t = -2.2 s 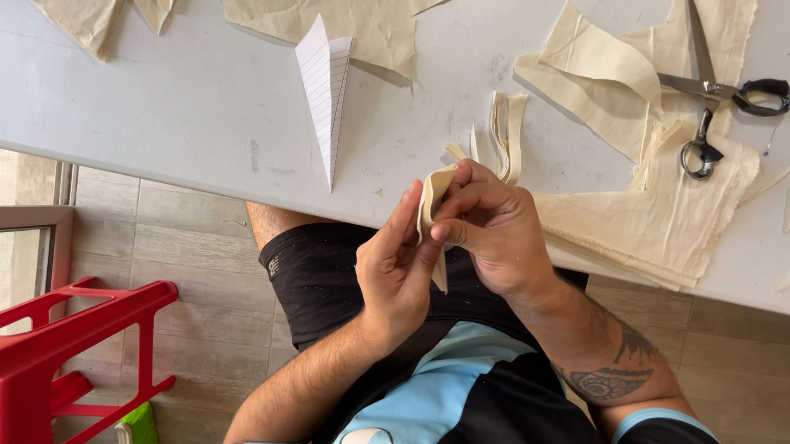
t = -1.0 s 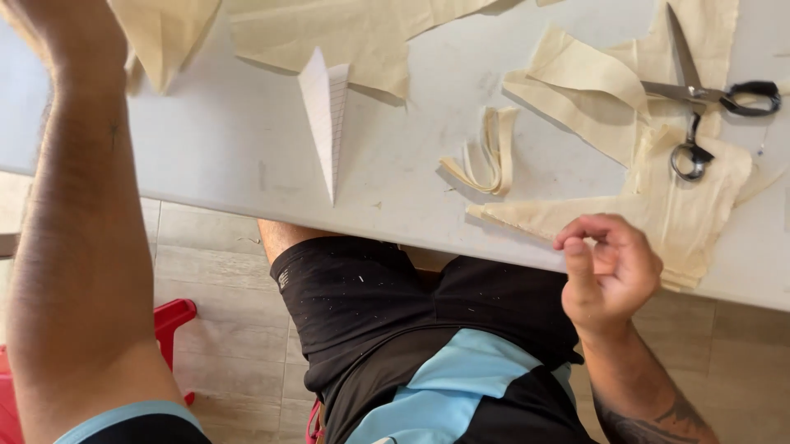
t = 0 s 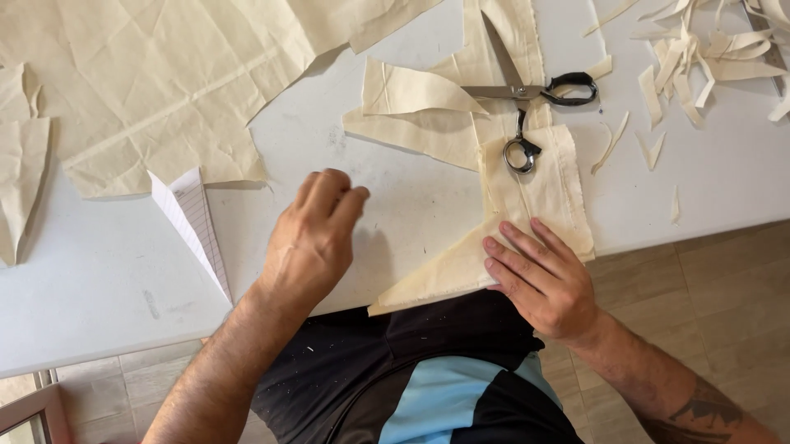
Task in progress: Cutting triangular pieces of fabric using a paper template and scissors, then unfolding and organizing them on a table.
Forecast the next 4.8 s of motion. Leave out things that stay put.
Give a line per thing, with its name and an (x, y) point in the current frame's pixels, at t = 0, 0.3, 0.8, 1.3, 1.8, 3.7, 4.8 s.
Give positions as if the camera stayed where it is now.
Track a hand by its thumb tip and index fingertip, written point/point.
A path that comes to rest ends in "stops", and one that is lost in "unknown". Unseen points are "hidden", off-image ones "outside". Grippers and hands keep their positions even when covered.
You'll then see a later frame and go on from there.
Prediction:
folded lined paper template: (191, 222) (191, 222) (191, 222) (191, 222) (191, 222) (191, 222) (188, 202)
large cream fabric sheet: (173, 74) (173, 74) (240, 13) outside (444, 26) outside hidden
notched cream fabric remnant: (525, 216) (519, 203) (521, 192) (529, 188) (542, 193) (468, 191) hidden
bunch of cream fabric strips: (323, 161) (294, 135) (199, 43) (329, 106) (458, 169) outside hidden
left hand: (348, 201)/(357, 206) (273, 131)/(263, 145) (210, 61)/(178, 34) outside (462, 217)/(444, 136) outside (196, 233)/(120, 194)
right hand: (488, 279)/(486, 262) (516, 238)/(511, 228) (501, 230)/(494, 220) (525, 223)/(506, 214) (526, 136)/(518, 116) (531, 56)/(428, 26) (443, 139)/(436, 94)

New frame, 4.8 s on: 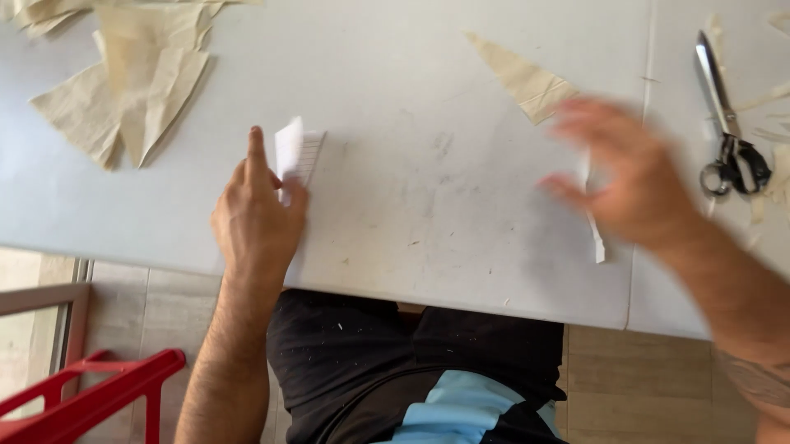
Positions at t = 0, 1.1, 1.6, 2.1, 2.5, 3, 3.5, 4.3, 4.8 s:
folded lined paper template: (296, 154) hidden hidden hidden hidden hidden hidden hidden outside
pointed cream fabric scrap: (525, 81) (539, 68) (569, 144) hidden hidden hidden hidden hidden outside
thin cream fabric strip: (595, 228) (595, 228) (590, 147) hidden hidden hidden hidden hidden hidden
cream fabric triangle: (160, 99) (160, 99) (160, 99) (160, 99) (174, 87) (366, 144) (397, 130) (424, 112) outside
cream fabric triangle: hidden hidden hidden hidden hidden (348, 53) (369, 63) outside outside
cream fabric triangle: hidden hidden hidden hidden hidden (298, 194) (222, 113) outside outside
left hand: (296, 183)/(252, 130) (535, 143)/(514, 42) (545, 197)/(564, 129) (507, 299)/(512, 193) (164, 86)/(89, 28) (317, 136)/(304, 60) (238, 114)/(198, 71) (347, 43)/(339, 40) (200, 4)/outside

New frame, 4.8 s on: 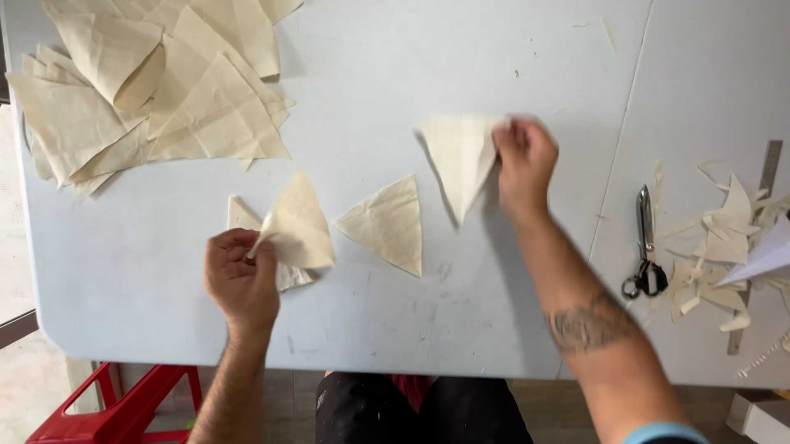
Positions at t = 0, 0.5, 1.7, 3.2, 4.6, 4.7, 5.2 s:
cream fabric triangle: (462, 158) (456, 105) (456, 105) (456, 105) (542, 80) (591, 65) (654, 63)
cream fabric triangle: (299, 228) (452, 251) (529, 98) (529, 98) (613, 113) (654, 103) (705, 98)
cream fabric triangle: (389, 222) (389, 222) (389, 222) (389, 222) (455, 96) (503, 75) (580, 49)
cream fabric triangle: (247, 222) (247, 222) (247, 222) (394, 231) (361, 244) (362, 242) (408, 183)
left hand: (262, 243)/(246, 237) (415, 252)/(416, 236) (300, 211)/(253, 199) (406, 244)/(404, 229) (369, 255)/(369, 233) (371, 254)/(369, 230) (428, 192)/(412, 166)
right hand: (501, 128)/(505, 125) (452, 248)/(457, 238) (429, 215)/(431, 199) (431, 229)/(438, 208) (461, 117)/(510, 63) (506, 92)/(560, 44) (439, 176)/(460, 144)

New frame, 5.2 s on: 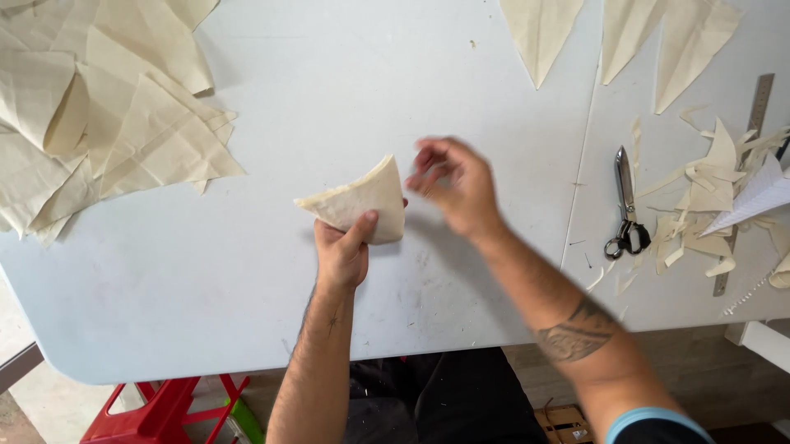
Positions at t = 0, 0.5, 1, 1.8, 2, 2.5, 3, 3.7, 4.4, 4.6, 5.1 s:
cream fabric triangle: (364, 203) (409, 168) (437, 120) (443, 27) (450, 19) stops
cream fabric triangle: hidden hidden (364, 139) (348, 145) (350, 143) (365, 45) (365, 29) stops
cream fabric triangle: hidden hidden hidden hidden hidden (307, 141) (322, 134) (392, 166) (384, 177) stops
cream fabric triangle: hidden hidden hidden hidden hidden hidden hidden (290, 159) (395, 180) (461, 164) (495, 145)
cream fabric triangle: hidden hidden hidden hidden hidden hidden hidden hidden hidden (366, 185) (424, 187)
left hand: (387, 206)/(369, 180) (425, 166)/(412, 151) (356, 129)/(362, 118) (320, 142)/(318, 128) (315, 137)/(320, 126) (260, 145)/(286, 134) (263, 137)/(301, 121) (261, 161)/(279, 152) (346, 176)/(364, 175) (337, 178)/(355, 175) (394, 178)/(422, 179)
right hand: (400, 184)/(418, 146) (433, 156)/(452, 125) (483, 99)/(477, 113) outside (414, 76)/(442, 46) (385, 22)/(398, 5) (356, 118)/(370, 94) (412, 162)/(430, 147) (425, 178)/(436, 175) (482, 166)/(501, 161) (451, 188)/(470, 171)

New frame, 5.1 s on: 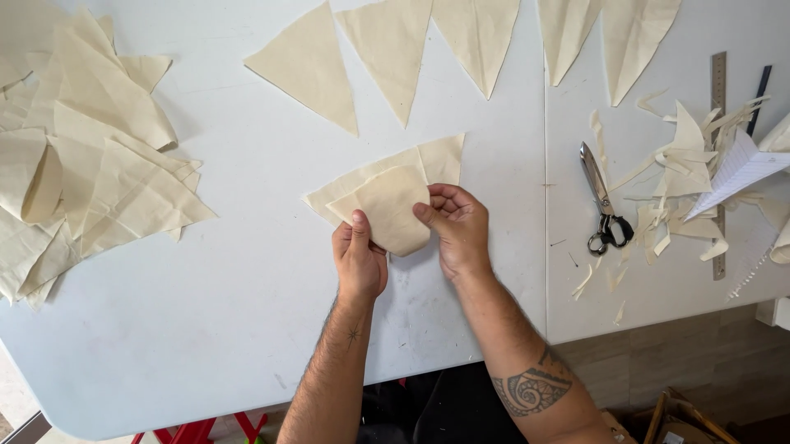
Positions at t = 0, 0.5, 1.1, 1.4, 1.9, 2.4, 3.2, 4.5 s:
black-handled scissors: (604, 207) (604, 207) (604, 207) (604, 207) (605, 187) (622, 223) stops
cream fabric triangle: (389, 207) (484, 171) (495, 156) stops
cream fabric triangle: hidden (401, 195) (470, 194) (531, 158) (546, 132) (581, 132) (573, 153) (573, 153)
cream fabric triangle: hidden hidden hidden (460, 186) (468, 197) (511, 181) (372, 198) (274, 265)
left hand: (351, 204)/(380, 201) (367, 200)/(386, 194) (434, 198)/(449, 204) (422, 194)/(439, 197) (429, 202)/(445, 204) (486, 172)/(502, 170) (328, 250)/(326, 236) (94, 182)/(12, 152)
right hand: (410, 206)/(428, 187) (507, 172)/(514, 169) (513, 183)/(528, 166) (568, 159)/(590, 136) (615, 181)/(629, 174) (575, 183)/(594, 153) (385, 200)/(422, 145) (284, 270)/(301, 259)

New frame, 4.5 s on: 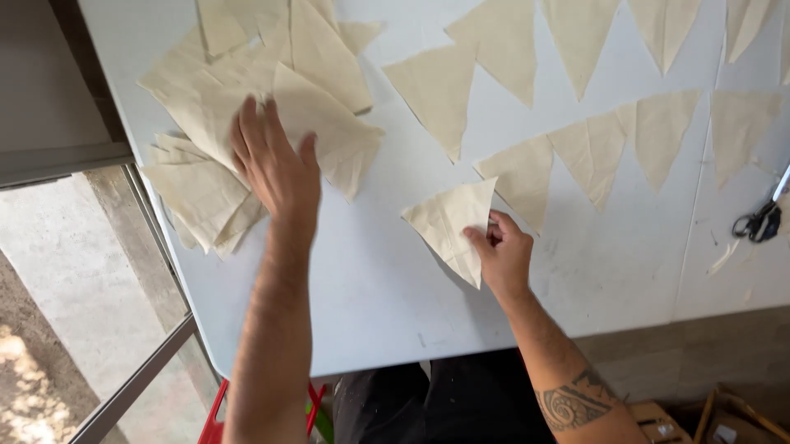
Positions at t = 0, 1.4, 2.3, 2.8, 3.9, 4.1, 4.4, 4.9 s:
cream fabric triangle: (454, 226) (457, 213) (451, 203) stops
cream fabric triangle: (323, 130) (549, 261) (569, 243) stops
cream fabric triangle: hidden (329, 140) (313, 121) (323, 135) (508, 142) (553, 83) (551, 76) (551, 76)
cream fabric triangle: (327, 55) (327, 55) (327, 55) (327, 55) (327, 55) (327, 55) (317, 59) (617, 109)
cream fabric triangle: hidden (353, 162) (353, 162) (353, 162) (353, 162) (353, 162) (349, 157) (343, 149)
left hand: (313, 138)/(270, 103) (485, 267)/(469, 233) (332, 149)/(330, 142) (329, 168)/(330, 167) (417, 192)/(421, 180) (347, 116)/(336, 71) (363, 110)/(363, 101) (377, 193)/(352, 163)
right hand: (467, 230)/(480, 221) (575, 261)/(600, 228) (531, 267)/(529, 254) (494, 265)/(488, 251) (491, 153)/(499, 127) (567, 86)/(597, 67) (502, 167)/(519, 142) (651, 102)/(665, 91)

